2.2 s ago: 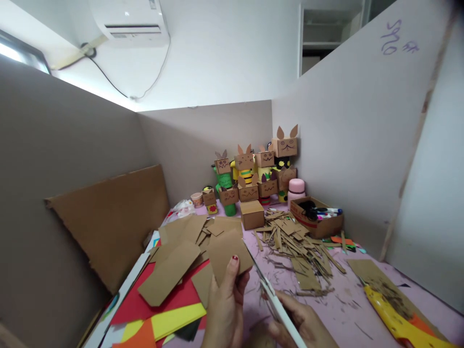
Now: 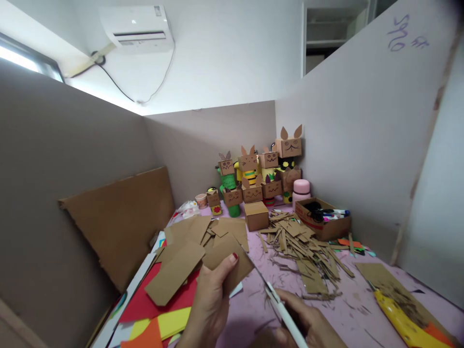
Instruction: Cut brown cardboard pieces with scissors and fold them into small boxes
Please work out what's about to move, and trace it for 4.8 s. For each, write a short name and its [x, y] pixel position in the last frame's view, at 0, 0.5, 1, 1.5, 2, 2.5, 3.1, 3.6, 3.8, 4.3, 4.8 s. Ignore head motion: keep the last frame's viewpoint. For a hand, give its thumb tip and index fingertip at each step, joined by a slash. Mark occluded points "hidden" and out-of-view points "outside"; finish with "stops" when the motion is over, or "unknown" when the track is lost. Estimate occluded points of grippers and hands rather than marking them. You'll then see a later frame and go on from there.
white-handled scissors: [270, 288] [269, 288] [269, 286] [273, 286] [274, 283] [275, 282] [274, 282] [292, 267] [294, 263] [303, 257] [282, 267]
square brown cardboard piece: [228, 262] [227, 262] [228, 262] [234, 268] [240, 271] [242, 272] [242, 271] [276, 313] [271, 300] [267, 278] [244, 265]
left hand: [233, 254]/[218, 237] [234, 255]/[218, 237] [234, 254]/[218, 237] [242, 257]/[230, 239] [250, 261]/[242, 244] [250, 264]/[240, 244] [249, 264]/[243, 246] [288, 329]/[291, 324] [279, 298]/[269, 284] [280, 284]/[271, 267] [256, 266]/[240, 249]
right hand: [272, 328]/[262, 297] [276, 333]/[265, 297] [277, 334]/[265, 311] [279, 331]/[267, 309] [279, 326]/[267, 299] [279, 325]/[268, 300] [276, 320]/[265, 297] [285, 306]/[282, 266] [286, 302]/[282, 266] [291, 289]/[289, 263] [284, 309]/[276, 277]

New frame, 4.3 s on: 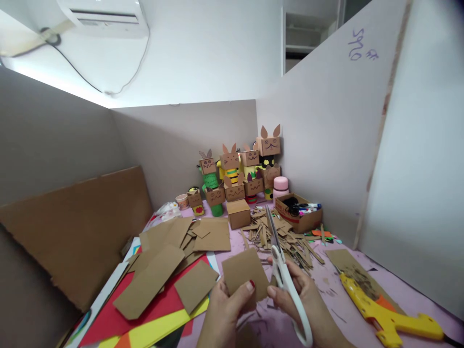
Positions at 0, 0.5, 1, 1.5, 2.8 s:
white-handled scissors: [278, 253] [259, 265] [264, 269] [265, 268] [264, 272]
square brown cardboard piece: [245, 277] [223, 267] [230, 269] [243, 312] outside
left hand: [257, 282]/[249, 266] [233, 267]/[219, 251] [232, 265]/[231, 256] [243, 295]/[247, 299] [236, 339]/[236, 316]
right hand: [267, 285]/[267, 260] [261, 306]/[255, 275] [273, 289]/[266, 281] [274, 279]/[268, 280] [251, 309]/[250, 321]

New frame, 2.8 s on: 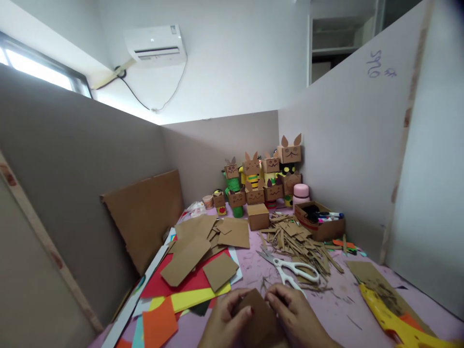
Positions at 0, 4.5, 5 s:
square brown cardboard piece: [255, 317] hidden [243, 215]

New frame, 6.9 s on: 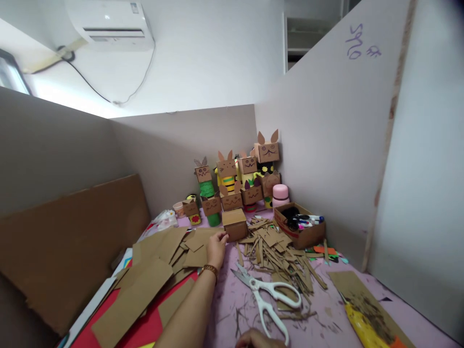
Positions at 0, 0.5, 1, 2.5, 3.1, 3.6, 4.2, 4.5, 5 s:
square brown cardboard piece: [236, 231] [237, 244] [239, 264] [195, 326] outside [201, 339] outside outside outside
stack of brown cardboard squares: hidden hidden hidden [290, 284] [249, 339] [229, 332] [240, 345] outside outside

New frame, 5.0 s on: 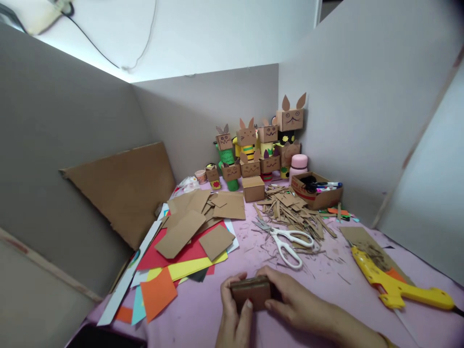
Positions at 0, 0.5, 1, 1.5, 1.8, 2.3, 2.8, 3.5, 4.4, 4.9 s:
square brown cardboard piece: [251, 296] [248, 294] [251, 293] [252, 293] [250, 295] [248, 294] [248, 294] [243, 288] [243, 294] [243, 295]
stack of brown cardboard squares: [252, 284] [251, 283] [251, 282] [251, 281] [251, 283] [249, 287] [248, 284] [245, 277] [244, 285] [243, 285]
left hand: [247, 297]/[240, 281] [245, 298]/[238, 280] [233, 287]/[239, 275] [234, 284]/[242, 278] [236, 285]/[242, 280] [246, 296]/[241, 284] [225, 290]/[224, 272] [243, 285]/[239, 277] [239, 291]/[235, 283] [241, 297]/[237, 287]
right hand: [271, 309]/[257, 294] [269, 300]/[256, 270] [265, 293]/[264, 295] [264, 273]/[270, 295] [260, 279]/[267, 297] [266, 297]/[264, 300] [265, 299]/[264, 300] [261, 294]/[258, 285] [257, 297]/[254, 274] [263, 289]/[261, 302]

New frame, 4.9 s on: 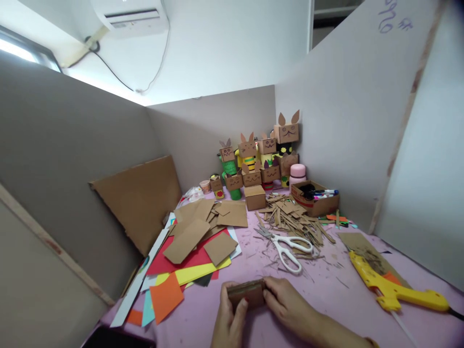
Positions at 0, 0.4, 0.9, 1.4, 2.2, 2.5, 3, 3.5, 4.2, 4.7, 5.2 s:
square brown cardboard piece: [246, 296] [248, 297] [248, 298] [248, 300] [238, 300] [228, 296] [230, 296] [232, 297] [248, 310] [264, 309] [261, 312]
stack of brown cardboard squares: [246, 286] [247, 287] [246, 286] [246, 286] [246, 289] [236, 281] [239, 281] [243, 284] [260, 297] [265, 299] [261, 300]
left hand: [244, 297]/[240, 288] [234, 291]/[238, 289] [236, 293]/[239, 284] [237, 294]/[239, 283] [226, 293]/[227, 283] [215, 288]/[215, 282] [213, 288]/[216, 281] [217, 289]/[220, 279] [232, 299]/[241, 292] [252, 309]/[256, 302] [250, 311]/[254, 302]
right hand: [264, 290]/[263, 302] [263, 291]/[258, 301] [263, 291]/[255, 298] [253, 293]/[252, 294] [266, 296]/[256, 278] [261, 338]/[252, 326] outside/[259, 323] [291, 323]/[278, 305] [289, 317]/[279, 300] [270, 305]/[269, 299] [267, 310]/[263, 300]

